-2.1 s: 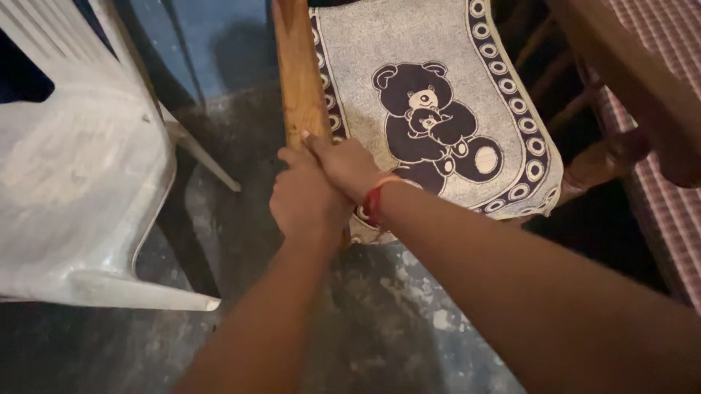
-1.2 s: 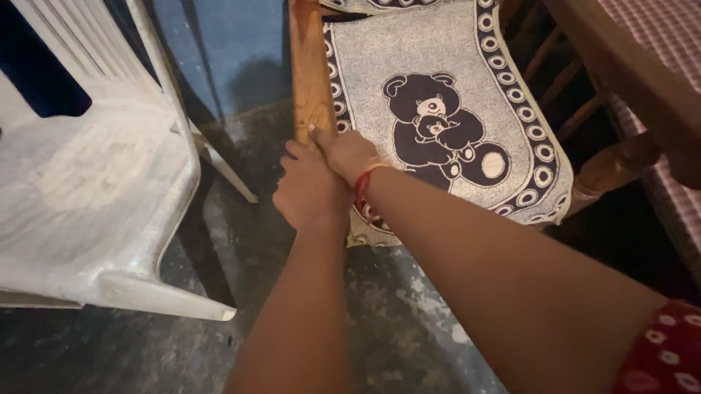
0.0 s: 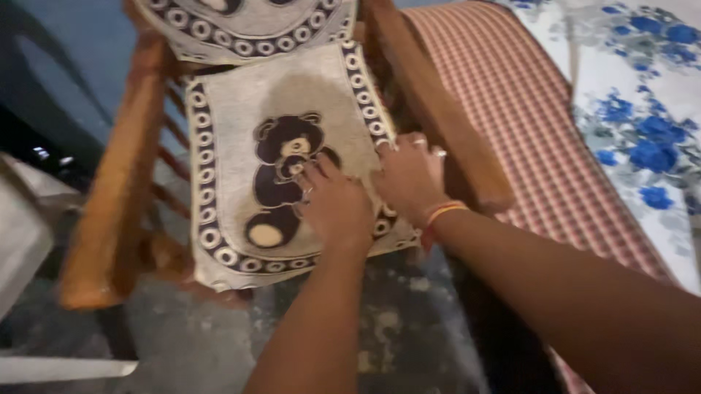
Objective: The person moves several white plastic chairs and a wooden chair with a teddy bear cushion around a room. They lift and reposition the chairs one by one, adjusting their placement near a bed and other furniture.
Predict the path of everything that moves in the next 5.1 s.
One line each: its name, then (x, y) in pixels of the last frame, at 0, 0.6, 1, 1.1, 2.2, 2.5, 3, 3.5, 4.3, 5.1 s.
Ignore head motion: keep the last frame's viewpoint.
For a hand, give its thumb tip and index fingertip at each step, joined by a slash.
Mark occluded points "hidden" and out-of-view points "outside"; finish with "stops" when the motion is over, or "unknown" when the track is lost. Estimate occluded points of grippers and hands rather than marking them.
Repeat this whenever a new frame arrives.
wooden armchair with beige teddy bear cover: (285, 115) (271, 114) (275, 114) (274, 114) (281, 120) (283, 118) (282, 115) (291, 109) (297, 106) (218, 103)
left hand: (357, 179)/(319, 157) (396, 146)/(408, 186) (406, 127)/(410, 178) (407, 125)/(408, 175) (414, 126)/(413, 174) (411, 128)/(406, 175) (410, 128)/(409, 177) (438, 116)/(450, 163) (432, 179)/(407, 193) (163, 228)/(141, 217)
right hand: (378, 176)/(385, 156) (429, 139)/(435, 160) (415, 157)/(411, 139) (415, 161)/(411, 140) (419, 154)/(414, 137) (416, 146)/(419, 157) (424, 159)/(418, 137) (452, 145)/(443, 124) (436, 178)/(470, 141) (94, 231)/(167, 210)

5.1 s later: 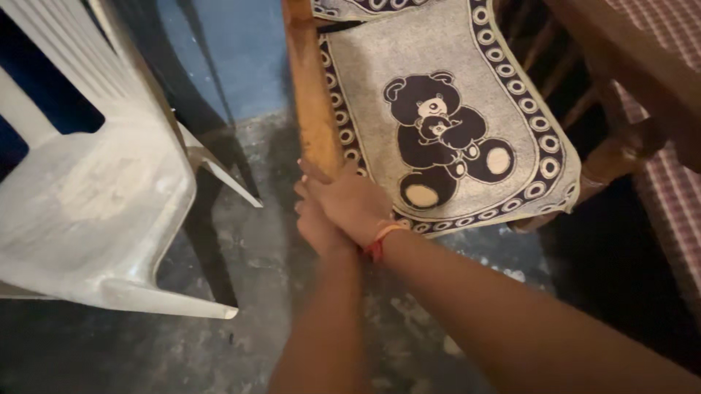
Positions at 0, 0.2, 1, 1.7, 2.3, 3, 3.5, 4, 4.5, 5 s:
wooden armchair with beige teddy bear cover: (416, 77) (413, 80) (420, 83) (422, 73) (413, 65) (415, 65) (414, 63) (416, 77) (416, 77) (413, 87)
left hand: (323, 191)/(305, 178) (340, 185)/(324, 183) (325, 175)/(297, 164) (328, 168)/(315, 169) (335, 166)/(299, 144) (316, 143)/(300, 135) (321, 146)/(301, 139) (332, 179)/(305, 146) (521, 140)/(484, 123) (563, 122)/(544, 154)
right hand: (307, 180)/(350, 172) (298, 183)/(344, 174) (325, 171)/(329, 167) (324, 155)/(341, 165) (319, 138)/(331, 150) (310, 133)/(316, 136) (318, 129)/(325, 132) (413, 165)/(413, 164) (589, 134)/(579, 111) (581, 129)/(577, 135)

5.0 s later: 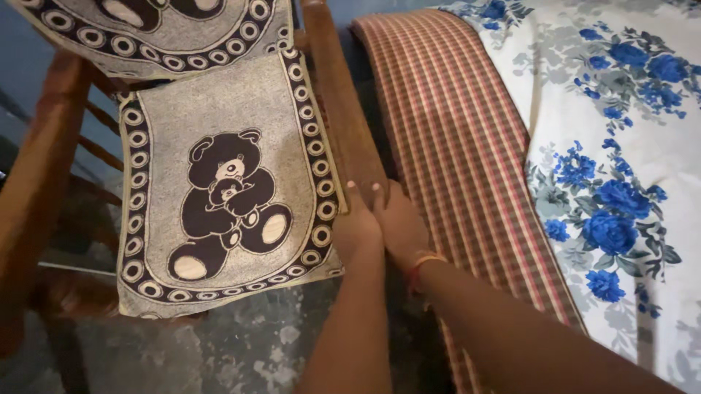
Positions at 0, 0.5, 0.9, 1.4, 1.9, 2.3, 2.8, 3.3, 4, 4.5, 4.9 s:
wooden armchair with beige teddy bear cover: (221, 134) (218, 137) (221, 139) (228, 144) (225, 134) (229, 129) (228, 128) (211, 134) (91, 169) (76, 164) (37, 170)
left hand: (353, 181)/(356, 209) (351, 187)/(355, 231) (351, 187)/(355, 231) (350, 181)/(351, 227) (337, 172)/(340, 222) (332, 165)/(335, 208) (343, 164)/(341, 206) (366, 193)/(356, 221) (127, 274)/(84, 239) (45, 301)/outside (17, 344)/outside
right hand: (376, 186)/(388, 184) (371, 188)/(376, 179) (372, 190)/(379, 182) (371, 183)/(375, 177) (358, 176)/(365, 173) (356, 167)/(360, 168) (359, 163)/(365, 161) (377, 196)/(398, 179) (122, 291)/(120, 253) outside/(63, 256) outside/(51, 274)

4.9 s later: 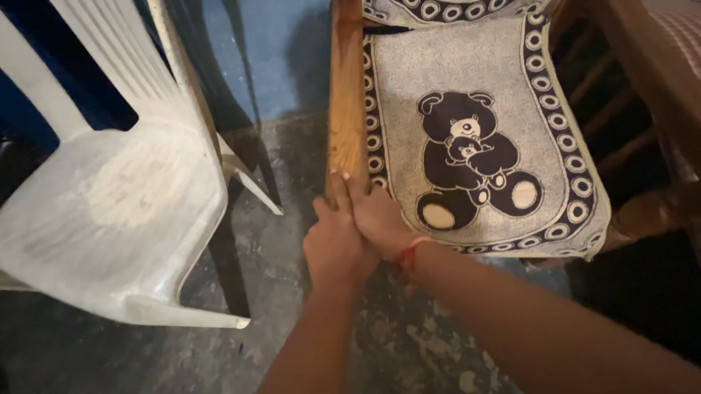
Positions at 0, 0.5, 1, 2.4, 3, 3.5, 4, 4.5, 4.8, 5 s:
wooden armchair with beige teddy bear cover: (455, 93) (437, 84) (463, 79) (455, 112) (448, 121) (438, 100) stops
left hand: (378, 231)/(333, 171) (352, 205)/(310, 145) (357, 200)/(334, 160) (636, 180)/(601, 228) (639, 192)/(601, 231) (685, 230)/(629, 252) (598, 192)/(539, 188) outside unknown
right hand: (353, 177)/(355, 190) (324, 159)/(327, 160) (358, 195)/(356, 171) (608, 207)/(598, 187) (603, 223)/(596, 199) (662, 235)/(679, 244) (609, 220)/(584, 194) (59, 176)/(62, 67) outside outside

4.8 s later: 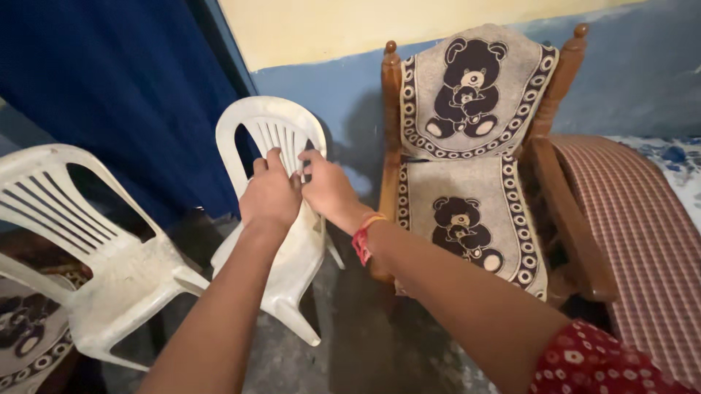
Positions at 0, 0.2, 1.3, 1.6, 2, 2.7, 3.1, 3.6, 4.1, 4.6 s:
white plastic chair: (294, 241) (294, 241) (294, 241) (294, 241) (294, 241) (298, 221) (309, 223) (313, 228) (301, 229) (278, 221)
left hand: (297, 176)/(274, 151) (274, 168)/(253, 142) (168, 98)/(157, 63) (181, 96)/(175, 64) (205, 92)/(204, 60) (275, 115)/(277, 78) (289, 120)/(293, 85) (282, 126)/(295, 100) (260, 123)/(274, 100) (213, 127)/(229, 101)
right hand: (301, 178)/(302, 154) (279, 169)/(285, 146) (187, 96)/(190, 65) (202, 93)/(205, 64) (230, 98)/(232, 69) (296, 110)/(295, 85) (306, 115)/(310, 94) (313, 115)/(313, 104) (303, 127)/(307, 109) (263, 141)/(264, 113)

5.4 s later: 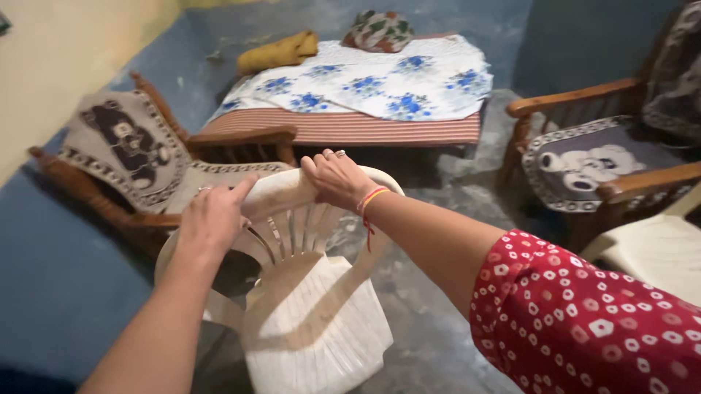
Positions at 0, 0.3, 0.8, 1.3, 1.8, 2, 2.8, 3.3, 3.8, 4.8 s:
white plastic chair: (301, 279) (378, 248) (438, 186) (433, 133) (436, 126) (436, 129) (430, 132) stops
left hand: (242, 221)/(255, 177) (329, 189)/(346, 148) (412, 115)/(432, 80) (410, 58)/(434, 43) (407, 57)/(413, 37) (404, 59)/(407, 42) (408, 55)/(416, 32) (415, 51)/(417, 37) (435, 24)/(433, 18) outside
right hand: (319, 201)/(314, 169) (396, 178)/(395, 145) (467, 111)/(474, 82) (463, 70)/(462, 48) (449, 53)/(443, 31) (445, 50)/(438, 32) (442, 50)/(437, 34) (440, 48)/(436, 35) (444, 23)/(445, 15) outside

